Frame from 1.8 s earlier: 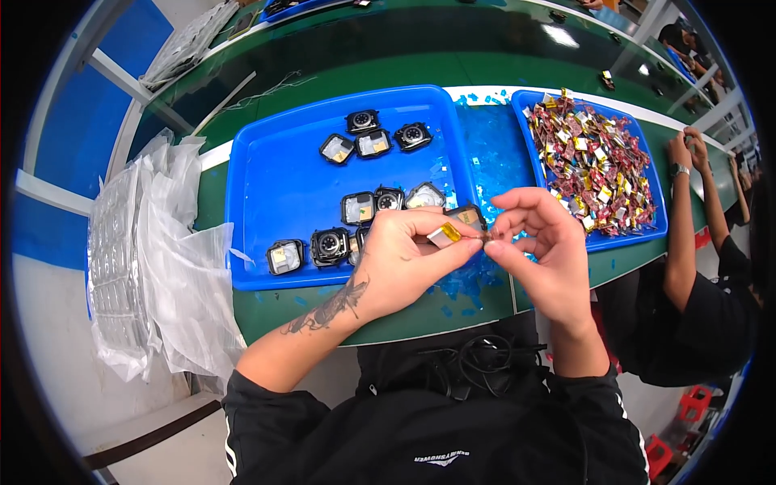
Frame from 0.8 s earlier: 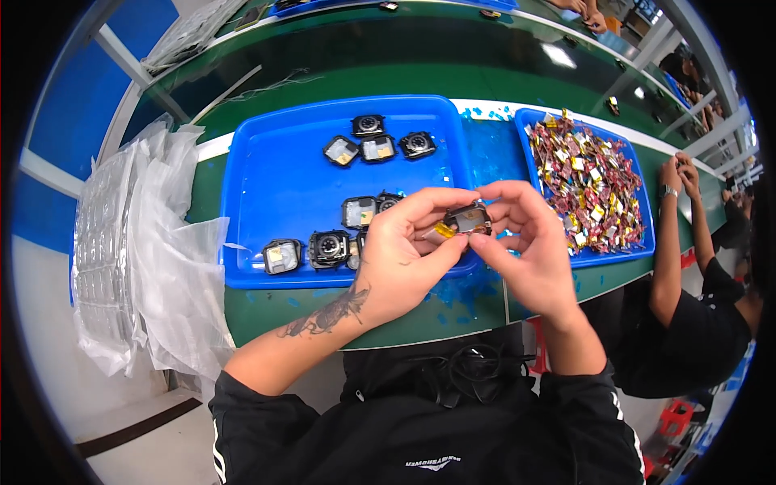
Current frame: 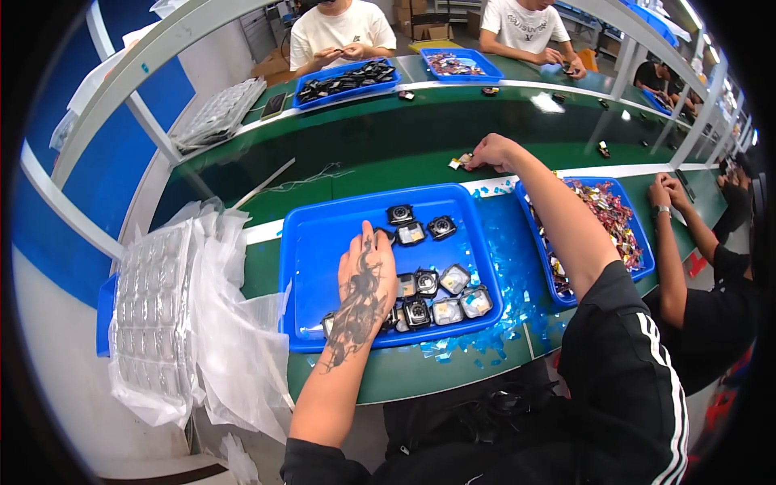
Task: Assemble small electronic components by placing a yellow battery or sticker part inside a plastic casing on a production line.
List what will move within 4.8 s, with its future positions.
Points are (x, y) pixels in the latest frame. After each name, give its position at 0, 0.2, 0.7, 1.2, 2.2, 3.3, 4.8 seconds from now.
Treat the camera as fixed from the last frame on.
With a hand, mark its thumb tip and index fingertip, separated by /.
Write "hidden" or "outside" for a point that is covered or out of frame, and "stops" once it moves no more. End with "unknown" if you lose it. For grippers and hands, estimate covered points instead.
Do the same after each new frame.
black plastic watch casing: (468, 160) (473, 159) (573, 158) stops
yellow battery with red circuit board: (456, 162) (461, 159) (567, 157) stops
black plastic watch casing: (384, 236) (391, 245) (441, 253) (456, 264) (466, 263) (464, 264) (593, 238)
left hand: (375, 261)/(377, 236) (385, 260)/(378, 239) (430, 253)/(425, 252) (440, 260)/(439, 238) (453, 272)/(456, 246) (462, 284)/(467, 272) (584, 255)/(577, 256)
right hand: (468, 169)/(475, 162) (473, 165)/(483, 155) (572, 225)/(574, 219) (592, 236)/(593, 221) (602, 261)/(601, 254) (616, 213)/(614, 211) (593, 262)/(593, 238)

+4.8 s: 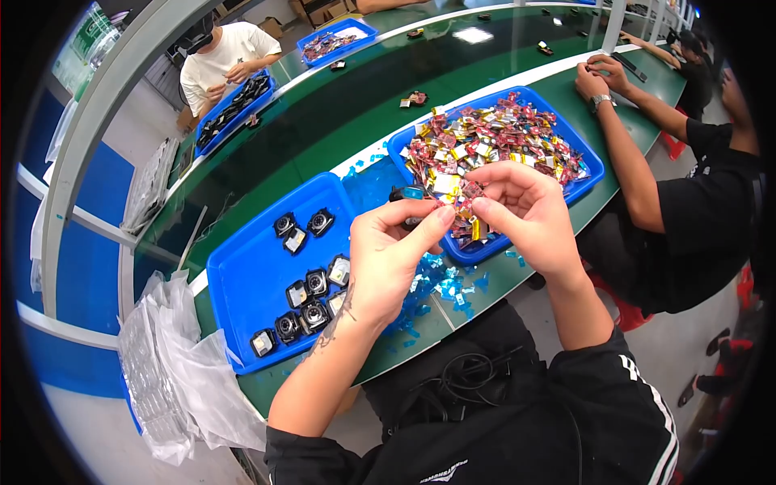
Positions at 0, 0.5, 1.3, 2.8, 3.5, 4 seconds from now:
black plastic watch casing: (407, 199) (402, 208) (402, 215) (363, 254) (351, 258) (347, 249)
yellow battery with red circuit board: (452, 188) (444, 196) (431, 208) (395, 261) (378, 253) (405, 256)
left hand: (449, 209)/(449, 208) (431, 223)/(436, 218) (423, 223)/(430, 222) (398, 274)/(395, 259) (379, 267)/(385, 263) (349, 257)/(344, 218)
right hand: (475, 208)/(469, 178) (472, 218)/(473, 170) (461, 229)/(450, 195) (397, 255)/(399, 249) (407, 240)/(391, 228) (409, 237)/(400, 225)

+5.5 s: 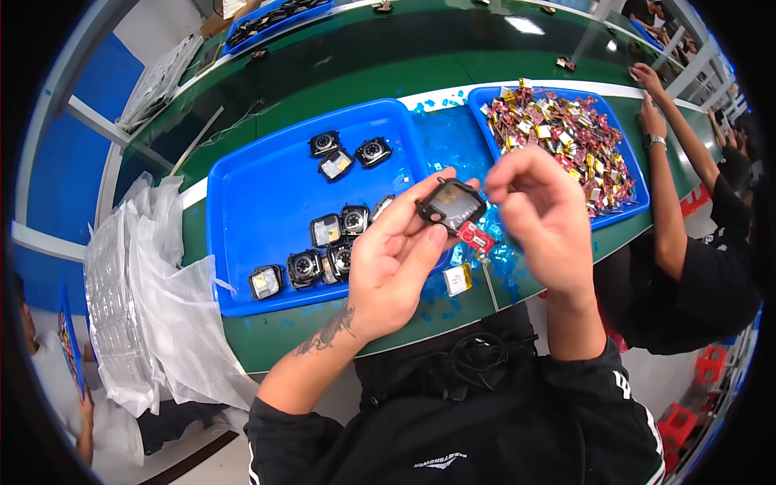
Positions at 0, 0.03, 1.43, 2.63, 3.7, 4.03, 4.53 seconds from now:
black plastic watch casing: (451, 205) (449, 202) (456, 218) (456, 219) (456, 199) (403, 61) (426, 81)
yellow battery with red circuit board: (461, 274) (456, 268) (461, 215) (436, 237) (437, 209) (387, 60) (411, 77)
left hand: (440, 227)/(440, 170) (438, 223)/(437, 167) (462, 251)/(462, 210) (455, 244)/(448, 188) (446, 227)/(442, 174) outside (327, 214)/(314, 184)
right hand: (486, 211)/(496, 185) (502, 213)/(505, 181) (479, 238)/(492, 205) (466, 233)/(481, 193) (468, 213)/(469, 162) (396, 66)/(406, 50) (435, 76)/(446, 58)

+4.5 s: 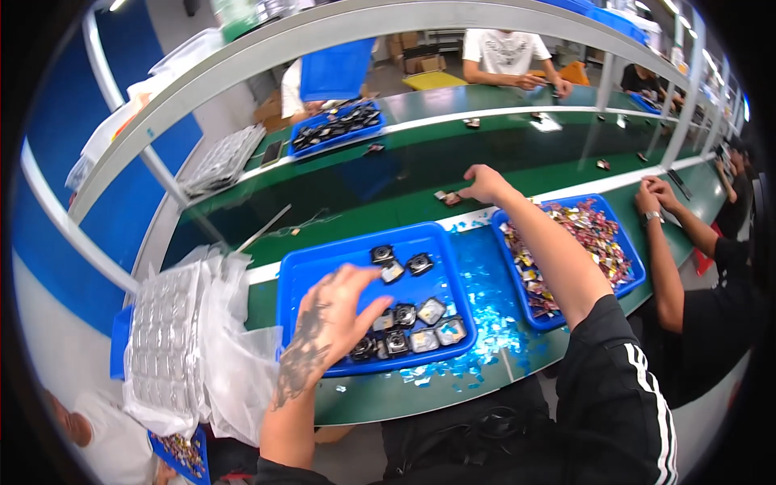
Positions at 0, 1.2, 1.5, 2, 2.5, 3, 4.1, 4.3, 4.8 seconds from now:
yellow battery with red circuit board: (440, 195) (456, 193) stops
black plastic watch casing: (383, 320) (450, 294) (458, 303) (447, 303) (446, 305) (457, 315) (466, 297) (468, 299) (461, 292)
yellow battery with red circuit board: hidden (516, 324) (487, 331) (477, 323) (478, 319) (487, 331) (479, 330) (482, 334) (473, 323)
left hand: (384, 303)/(376, 281) (462, 307)/(470, 285) (482, 328)/(484, 315) (472, 317)/(470, 311) (468, 314)/(467, 309) (474, 317)/(481, 308) (461, 321)/(463, 277) (464, 325)/(466, 279) (459, 309)/(447, 263)
right hand: (460, 195)/(468, 178) (533, 298)/(537, 284) (493, 316)/(500, 308) (490, 304)/(490, 291) (478, 310)/(479, 302) (490, 309)/(482, 300) (470, 307)/(475, 302) (471, 308)/(480, 306) (475, 317)/(492, 277)

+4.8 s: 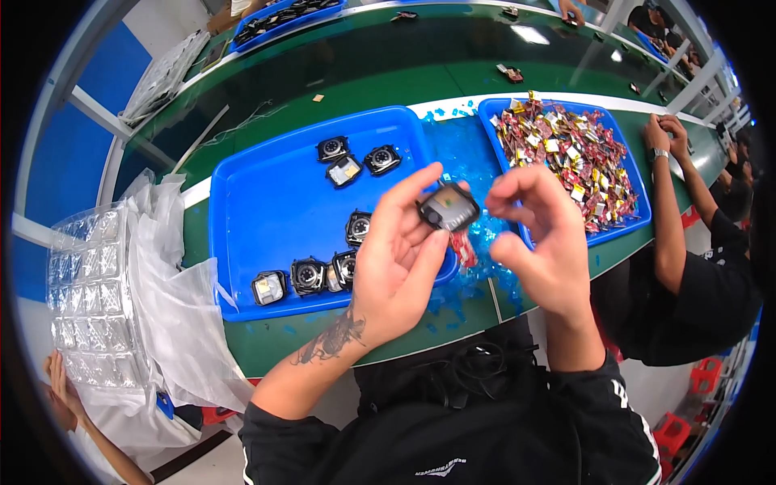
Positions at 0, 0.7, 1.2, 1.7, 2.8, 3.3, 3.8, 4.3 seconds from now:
black plastic watch casing: (449, 209) (452, 233) (452, 243) (453, 222) (423, 104) (435, 70) (489, 68) (489, 68)
yellow battery with red circuit board: (463, 252) (468, 284) (466, 285) (466, 270) (430, 115) (426, 74) (476, 62) (476, 62)
black plastic watch casing: (343, 171) (343, 171) (343, 171) (343, 171) (343, 171) (343, 171) (343, 160) (390, 203)
left hand: (445, 235)/(431, 165) (458, 262)/(468, 240) (458, 265)/(460, 256) (455, 255)/(466, 230) (430, 221)/(395, 169) (453, 255)/(480, 224) (347, 177)/(348, 155) (393, 198)/(392, 176)
right hand: (471, 251)/(497, 193) (498, 250)/(497, 242) (479, 259)/(482, 240) (471, 243)/(492, 221) (429, 107)/(432, 77) (419, 66)/(426, 60) (364, 163)/(379, 156) (616, 152)/(619, 150)

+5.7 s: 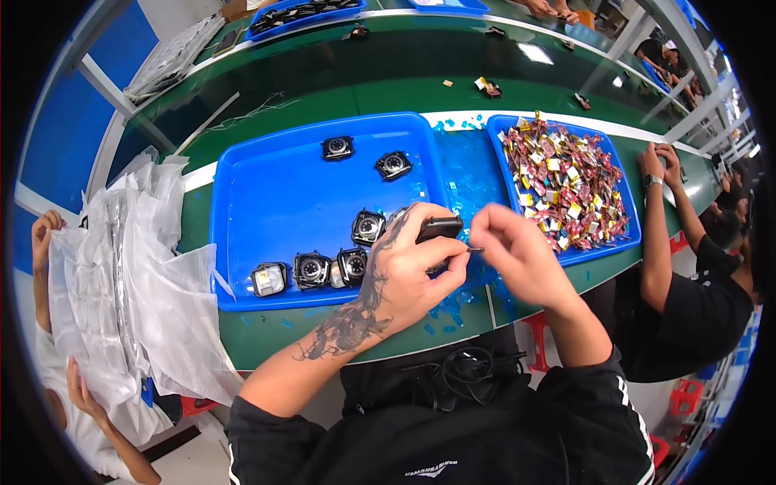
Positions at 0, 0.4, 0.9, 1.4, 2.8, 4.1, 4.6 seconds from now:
black plastic watch casing: (439, 229) (441, 230) (448, 235) (441, 238) (427, 215) (464, 228) (449, 204)
yellow battery with red circuit board: (470, 251) (474, 256) (486, 270) (484, 275) (443, 262) (463, 253) (447, 255)
left hand: (459, 260)/(460, 250) (468, 266)/(462, 256) (472, 281)/(466, 273) (472, 282)/(473, 269) (431, 236)/(436, 205) (455, 251)/(466, 214) (437, 216)/(444, 181)
right hand: (475, 236)/(477, 244) (483, 252)/(482, 246) (500, 265)/(495, 263) (498, 248)/(499, 245) (462, 240)/(452, 232) (472, 243)/(495, 239) (472, 264)/(487, 225)

